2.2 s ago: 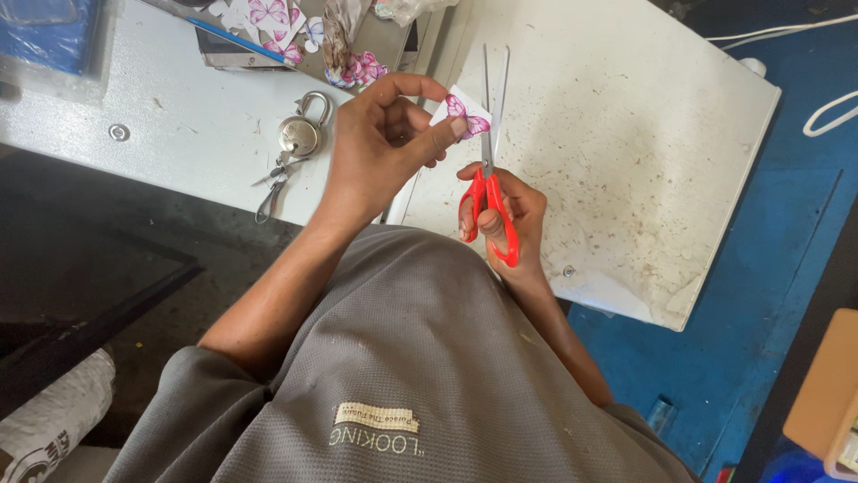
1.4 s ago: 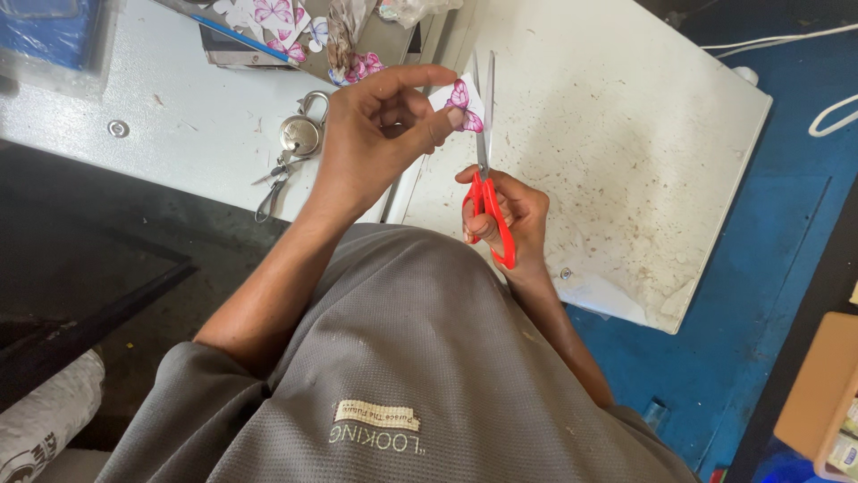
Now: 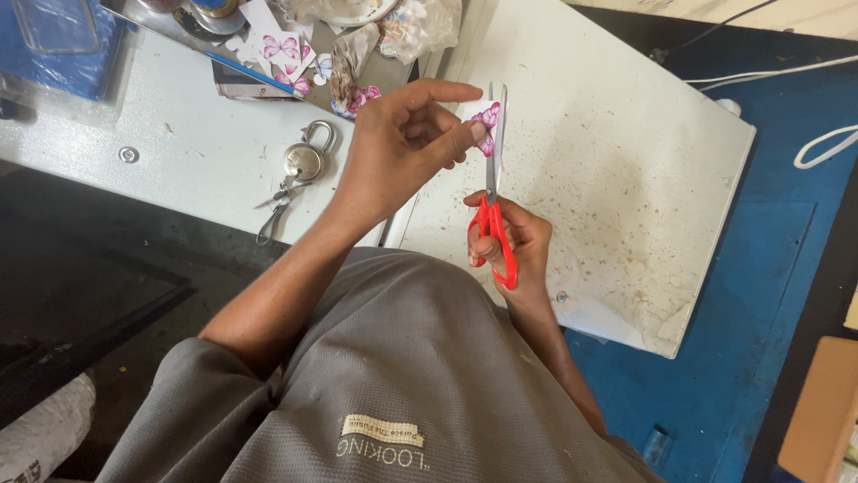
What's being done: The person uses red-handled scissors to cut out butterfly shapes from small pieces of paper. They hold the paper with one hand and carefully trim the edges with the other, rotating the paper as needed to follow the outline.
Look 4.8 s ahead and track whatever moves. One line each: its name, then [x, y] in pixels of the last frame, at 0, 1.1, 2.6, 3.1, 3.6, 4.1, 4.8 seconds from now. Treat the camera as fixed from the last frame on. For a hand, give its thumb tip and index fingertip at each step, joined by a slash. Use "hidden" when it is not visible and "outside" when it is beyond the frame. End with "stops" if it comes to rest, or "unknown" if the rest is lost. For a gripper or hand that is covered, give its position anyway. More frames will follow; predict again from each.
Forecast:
small paper with pink butterfly print: [484, 125] [478, 131] [471, 131] [480, 137] [476, 143] [476, 150] [473, 161]
left hand: [476, 133]/[475, 98] [472, 146]/[475, 95] [460, 141]/[459, 101] [469, 149]/[465, 111] [467, 150]/[461, 116] [471, 158]/[461, 129] [468, 167]/[453, 140]
right hand: [477, 244]/[469, 201] [472, 223]/[466, 196] [461, 233]/[464, 196] [484, 232]/[463, 195] [477, 239]/[461, 199] [484, 237]/[461, 202] [487, 246]/[461, 204]

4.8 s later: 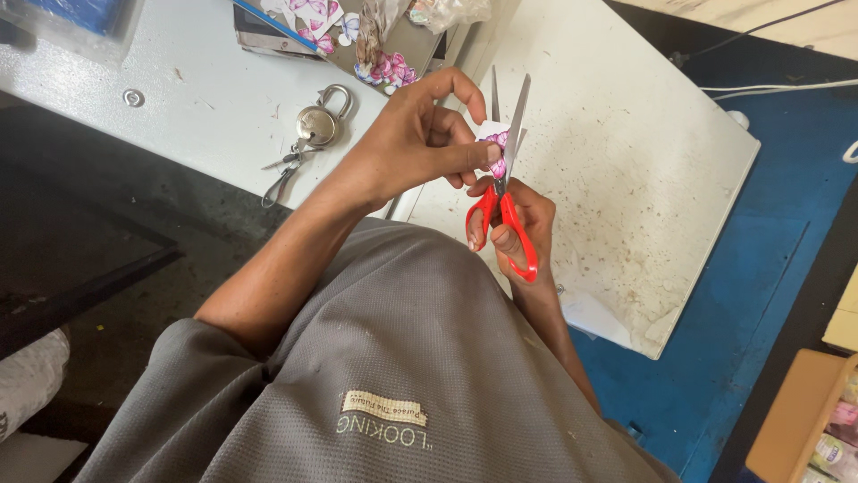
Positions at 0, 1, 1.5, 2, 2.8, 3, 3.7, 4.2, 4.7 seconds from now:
small paper with pink butterfly print: [497, 146] [500, 146] [504, 148] [514, 147] [512, 142] [516, 142] [510, 142] [505, 138] [511, 147]
left hand: [492, 152]/[478, 122] [493, 139]/[482, 117] [499, 139]/[492, 123] [503, 145]/[488, 131] [499, 143]/[480, 137] [503, 144]/[482, 139] [499, 142]/[479, 137] [495, 139]/[498, 111] [501, 148]/[509, 123]
right hand: [502, 235]/[475, 191] [503, 235]/[478, 194] [508, 239]/[479, 195] [523, 240]/[485, 181] [514, 230]/[483, 193] [515, 227]/[484, 192] [500, 227]/[483, 186] stops

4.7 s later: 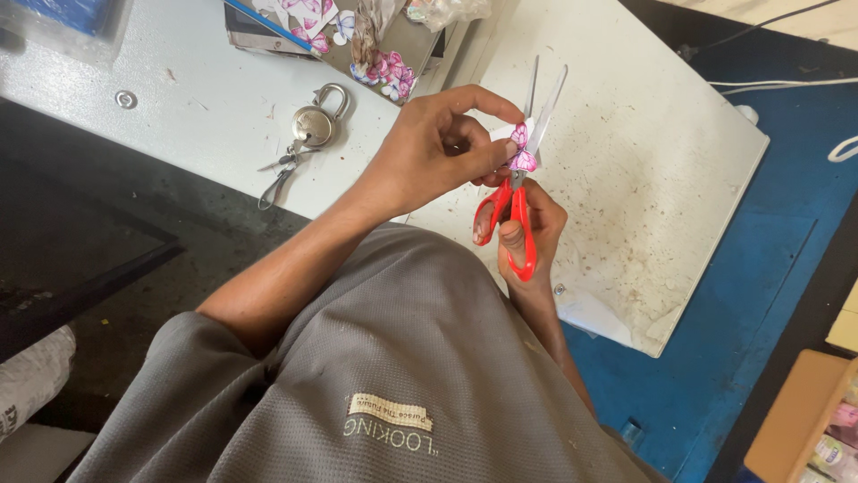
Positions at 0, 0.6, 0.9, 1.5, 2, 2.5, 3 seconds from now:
small paper with pink butterfly print: [520, 146] [515, 148] [513, 147] [509, 145] [504, 150] stops
left hand: [510, 147]/[519, 122] [505, 147]/[517, 123] [501, 147]/[514, 123] [499, 143]/[510, 119] [492, 148]/[505, 121] stops
right hand: [510, 229]/[488, 181] [504, 231]/[488, 186] [499, 231]/[487, 183] [490, 225]/[487, 181] [490, 222]/[484, 183] [493, 226]/[485, 185] [495, 230]/[483, 190]

